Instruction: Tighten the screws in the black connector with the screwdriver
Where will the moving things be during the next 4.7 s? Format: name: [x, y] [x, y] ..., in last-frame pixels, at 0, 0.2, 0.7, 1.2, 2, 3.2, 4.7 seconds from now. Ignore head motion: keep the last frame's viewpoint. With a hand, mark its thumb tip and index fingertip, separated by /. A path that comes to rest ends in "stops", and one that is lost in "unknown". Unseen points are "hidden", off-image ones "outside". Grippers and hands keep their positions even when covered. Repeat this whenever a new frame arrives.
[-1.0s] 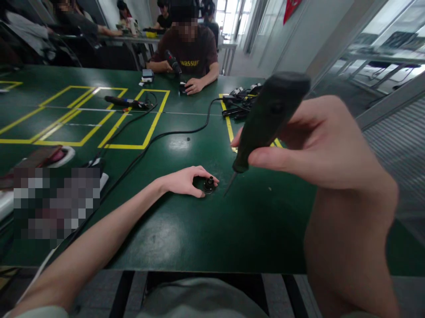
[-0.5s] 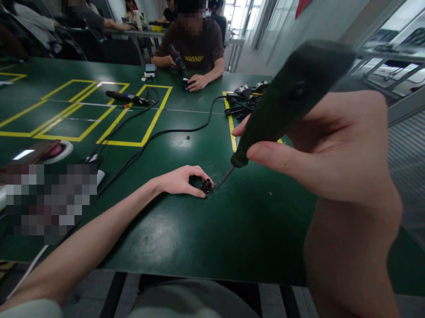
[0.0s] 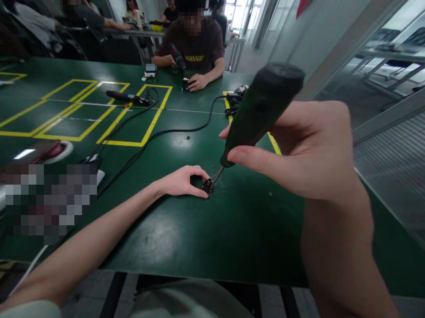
dark green-handled screwdriver: [252, 121] [252, 122] [236, 131] [247, 127] [245, 127] [248, 118] [239, 122]
left hand: [208, 198]/[212, 186] [208, 198]/[211, 187] [209, 198]/[211, 185] [210, 196]/[212, 185] [210, 196]/[212, 185] [210, 190]/[214, 178] [210, 186]/[216, 173]
right hand: [221, 154]/[245, 164] [222, 151]/[242, 164] [209, 156]/[226, 150] [232, 167]/[231, 160] [213, 161]/[234, 158] [207, 151]/[231, 152] [248, 95]/[227, 122]

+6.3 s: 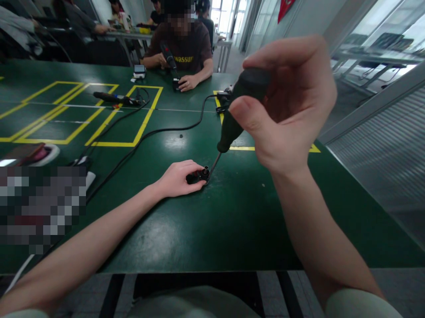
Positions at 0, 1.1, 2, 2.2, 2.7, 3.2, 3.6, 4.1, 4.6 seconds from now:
dark green-handled screwdriver: [236, 117] [244, 115] [255, 119] [261, 117] [266, 118] [253, 113] [259, 111] [257, 111] [251, 108]
right hand: [225, 90]/[238, 70] [289, 10]/[249, 84] unknown

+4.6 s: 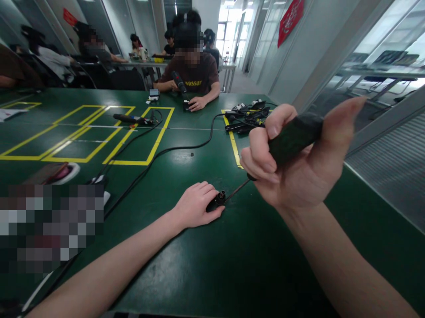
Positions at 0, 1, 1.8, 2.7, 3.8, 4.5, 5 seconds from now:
dark green-handled screwdriver: [280, 150] [271, 157] [284, 149] [283, 148] [279, 146] [290, 156] [275, 152]
left hand: [223, 208]/[216, 203] [225, 208]/[216, 202] [221, 209]/[217, 206] [223, 211]/[229, 195] stops

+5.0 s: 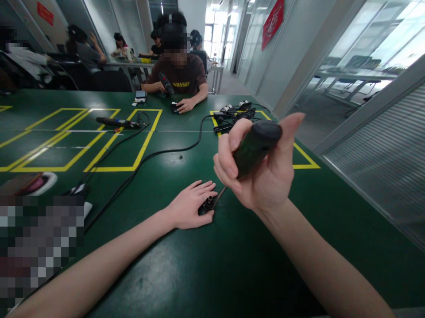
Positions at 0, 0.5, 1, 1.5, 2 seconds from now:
right hand: [328, 84]/[242, 157] [285, 97]/[234, 172] [290, 94]/[227, 162] [291, 100]/[231, 159] [298, 101]/[228, 158]

